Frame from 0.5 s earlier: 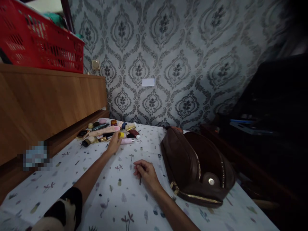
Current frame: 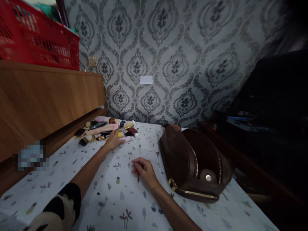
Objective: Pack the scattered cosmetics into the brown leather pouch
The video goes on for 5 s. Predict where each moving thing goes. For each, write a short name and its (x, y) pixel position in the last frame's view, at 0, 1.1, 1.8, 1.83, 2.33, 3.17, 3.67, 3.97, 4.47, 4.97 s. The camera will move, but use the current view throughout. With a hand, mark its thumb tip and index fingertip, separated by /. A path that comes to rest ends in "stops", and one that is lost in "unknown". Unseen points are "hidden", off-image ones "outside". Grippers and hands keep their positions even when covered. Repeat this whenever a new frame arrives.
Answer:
long beige makeup brush: (103, 130) (97, 131) (87, 136) (87, 136) (86, 136) (92, 130) (90, 134) stops
black and gold makeup brush: (102, 136) hidden (84, 151) (84, 152) (83, 153) (86, 150) (87, 148) (87, 148) hidden hidden
left hand: (124, 139)/(121, 131) (113, 135)/(117, 134) (101, 131)/(103, 126) (101, 131)/(104, 126) (105, 133)/(106, 127) (93, 143)/(98, 140) (82, 137)/(79, 133) (82, 136)/(80, 133) (117, 131)/(121, 130) (116, 127)/(117, 125)

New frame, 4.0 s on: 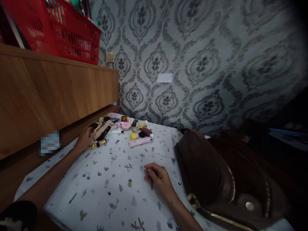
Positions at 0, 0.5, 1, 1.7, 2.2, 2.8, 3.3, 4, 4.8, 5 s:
cream jar with navy lid: (133, 122) (133, 122) (133, 122) (132, 124) (132, 124) (132, 126) (132, 126) (129, 130) (124, 135) (124, 135)
left hand: (95, 131)/(94, 128) (129, 130)/(133, 129) (128, 126)/(129, 123) (133, 123)/(133, 120) (132, 126)/(133, 122) (132, 126)/(131, 121) (133, 128)/(132, 123) (132, 129)/(130, 126) (116, 138)/(121, 130) (118, 134)/(123, 128)

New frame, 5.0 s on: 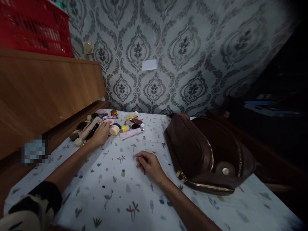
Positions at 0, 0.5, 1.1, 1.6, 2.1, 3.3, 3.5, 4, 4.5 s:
cream jar with navy lid: (115, 130) (114, 132) (115, 150) (131, 160) (142, 158) (150, 156) (148, 157) stops
left hand: (108, 129)/(112, 123) (118, 129)/(116, 128) (119, 141)/(121, 140) (127, 141)/(137, 144) (135, 130)/(143, 138) (147, 138)/(153, 143) (149, 139)/(154, 144) (150, 139)/(151, 144) (150, 137)/(151, 144)
right hand: (138, 159)/(135, 158) (138, 159)/(135, 159) (138, 159)/(135, 159) (138, 152)/(133, 152) (150, 146)/(137, 146) (141, 161)/(148, 145) (140, 165)/(145, 146) (138, 170)/(143, 149) (141, 170)/(145, 145)

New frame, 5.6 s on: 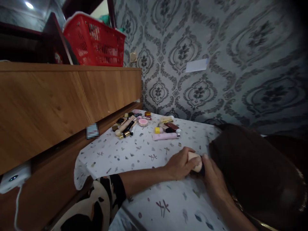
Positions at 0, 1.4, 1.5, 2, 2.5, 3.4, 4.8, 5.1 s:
cream jar with navy lid: (197, 164) (187, 158) (187, 158) (190, 164) (191, 161) hidden (260, 170) (296, 159)
brown leather pouch: (257, 176) (257, 176) (257, 176) (257, 176) (257, 176) (257, 176) hidden (284, 194)
left hand: (198, 157)/(196, 153) (185, 141)/(185, 155) (185, 142)/(185, 155) (193, 152)/(191, 155) (195, 156)/(192, 156) (271, 172)/(298, 173) unknown
right hand: (202, 154)/(194, 159) (184, 163)/(188, 150) (184, 163)/(188, 150) (195, 155)/(190, 162) (196, 155)/(190, 159) (196, 159)/(199, 150) (261, 177)/(262, 155) (295, 162)/outside

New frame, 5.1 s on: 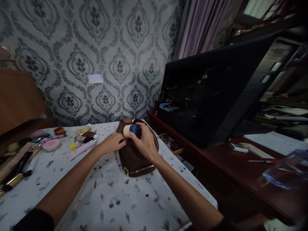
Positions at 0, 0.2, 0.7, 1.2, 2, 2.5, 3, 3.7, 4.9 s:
cream jar with navy lid: (132, 132) (135, 133) (133, 135) hidden hidden (132, 136) (133, 136) (137, 138) (137, 138)
left hand: (125, 141)/(126, 143) (129, 140)/(133, 129) (132, 140)/(131, 139) (131, 130)/(129, 132) (124, 134)/(130, 133) (122, 134)/(130, 134) (121, 135)/(130, 134) (121, 135)/(130, 132) (112, 148)/(118, 137)
right hand: (131, 133)/(134, 125) (134, 136)/(136, 126) (132, 140)/(134, 136) (131, 139)/(133, 135) (130, 139)/(132, 136) (131, 140)/(133, 137) (130, 136)/(132, 133) (144, 155)/(143, 152) (139, 166)/(137, 148)

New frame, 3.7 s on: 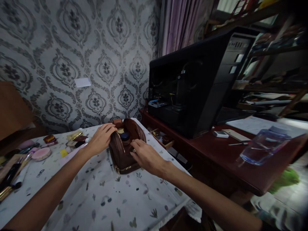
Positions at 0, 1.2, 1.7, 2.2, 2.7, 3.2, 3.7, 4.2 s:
small yellow-capped container: (64, 153) (64, 153) (64, 153) (64, 151) (59, 153) (55, 156) (52, 158) hidden
left hand: (109, 135)/(118, 132) (102, 149)/(107, 138) (79, 157)/(80, 149) (69, 154)/(66, 147) (62, 154)/(60, 152) (57, 156)/(56, 154) (65, 163)/(63, 154) (66, 156)/(66, 149)
right hand: (132, 152)/(130, 149) (127, 162)/(123, 146) (114, 177)/(102, 171) (86, 177)/(81, 175) (89, 175)/(83, 175) (89, 175)/(84, 176) (89, 176)/(83, 178) (89, 177)/(82, 179)

